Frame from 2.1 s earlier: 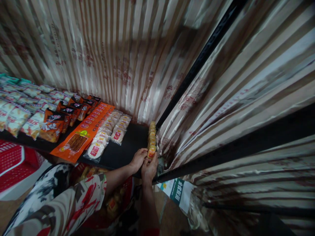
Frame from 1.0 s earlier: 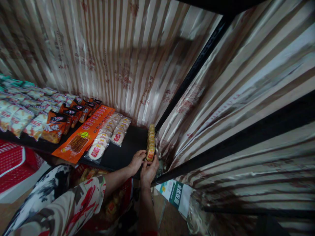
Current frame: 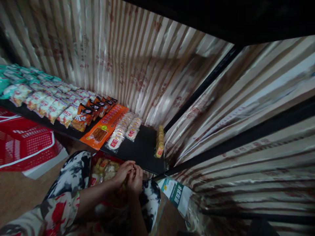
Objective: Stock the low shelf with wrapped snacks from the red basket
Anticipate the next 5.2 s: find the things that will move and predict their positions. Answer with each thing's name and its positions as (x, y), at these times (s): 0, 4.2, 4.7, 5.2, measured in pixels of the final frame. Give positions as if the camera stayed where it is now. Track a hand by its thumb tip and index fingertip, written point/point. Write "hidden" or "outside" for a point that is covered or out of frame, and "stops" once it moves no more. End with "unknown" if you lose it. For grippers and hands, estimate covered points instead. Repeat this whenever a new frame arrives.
small yellow wrapped cake with red label: hidden (114, 181) (119, 177) (121, 179)
left hand: (134, 166)/(135, 164) (112, 173)/(113, 174) (113, 171)/(115, 173) (119, 171)/(118, 176)

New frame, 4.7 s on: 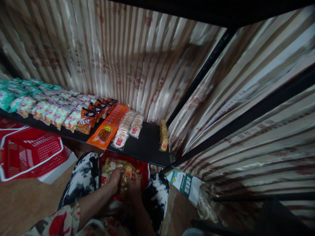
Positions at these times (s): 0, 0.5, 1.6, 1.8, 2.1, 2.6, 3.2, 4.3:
small yellow wrapped cake with red label: (128, 174) (130, 174) (157, 155) (160, 155) (163, 153) (164, 151) stops
left hand: (122, 168)/(124, 170) (127, 168)/(127, 172) (152, 150)/(154, 149) (155, 150)/(157, 148) (157, 147)/(158, 146) (158, 145)/(159, 145) (162, 145)/(163, 145) (163, 147)/(165, 146)
right hand: (127, 176)/(130, 172) (130, 178)/(131, 172) (156, 158)/(161, 155) (160, 158)/(163, 154) (163, 156)/(165, 153) (164, 155)/(166, 151) (165, 154)/(168, 150) (165, 152)/(169, 149)

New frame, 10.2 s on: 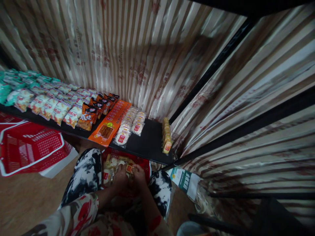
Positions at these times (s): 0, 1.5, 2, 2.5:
small yellow wrapped cake with red label: (130, 169) (152, 140) (156, 130) (158, 123)
left hand: (125, 173)/(127, 167) (148, 144)/(148, 144) (152, 135)/(152, 134) (155, 127)/(154, 127)
right hand: (132, 168)/(131, 168) (153, 144)/(153, 141) (156, 138)/(155, 134) (159, 128)/(157, 128)

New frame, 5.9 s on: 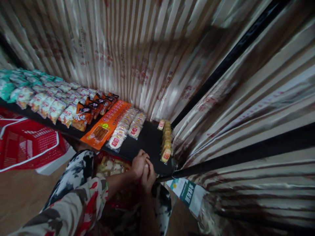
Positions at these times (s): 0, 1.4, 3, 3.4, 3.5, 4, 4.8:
small yellow wrapped cake with red label: hidden hidden (122, 171) (121, 173) (121, 174) (122, 175) (133, 170)
left hand: (146, 158)/(149, 160) (123, 167)/(124, 162) (118, 179)/(121, 171) (117, 176)/(119, 171) (117, 176)/(119, 173) (119, 180)/(120, 177) (132, 175)/(131, 175)

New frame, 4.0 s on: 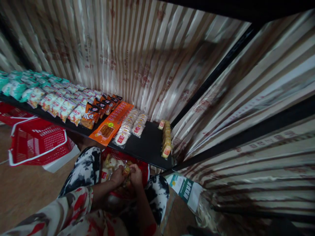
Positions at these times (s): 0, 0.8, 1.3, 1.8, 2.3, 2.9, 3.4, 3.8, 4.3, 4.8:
small yellow wrapped cake with red label: (127, 170) (138, 164) (145, 154) (151, 146) (153, 141) (157, 134) (159, 129) (162, 127) stops
left hand: (125, 175)/(124, 172) (137, 168)/(136, 169) (144, 158)/(143, 159) (150, 150)/(150, 149) (151, 144)/(152, 143) (154, 138)/(154, 136) (157, 132)/(157, 132) (159, 130)/(159, 130) stops

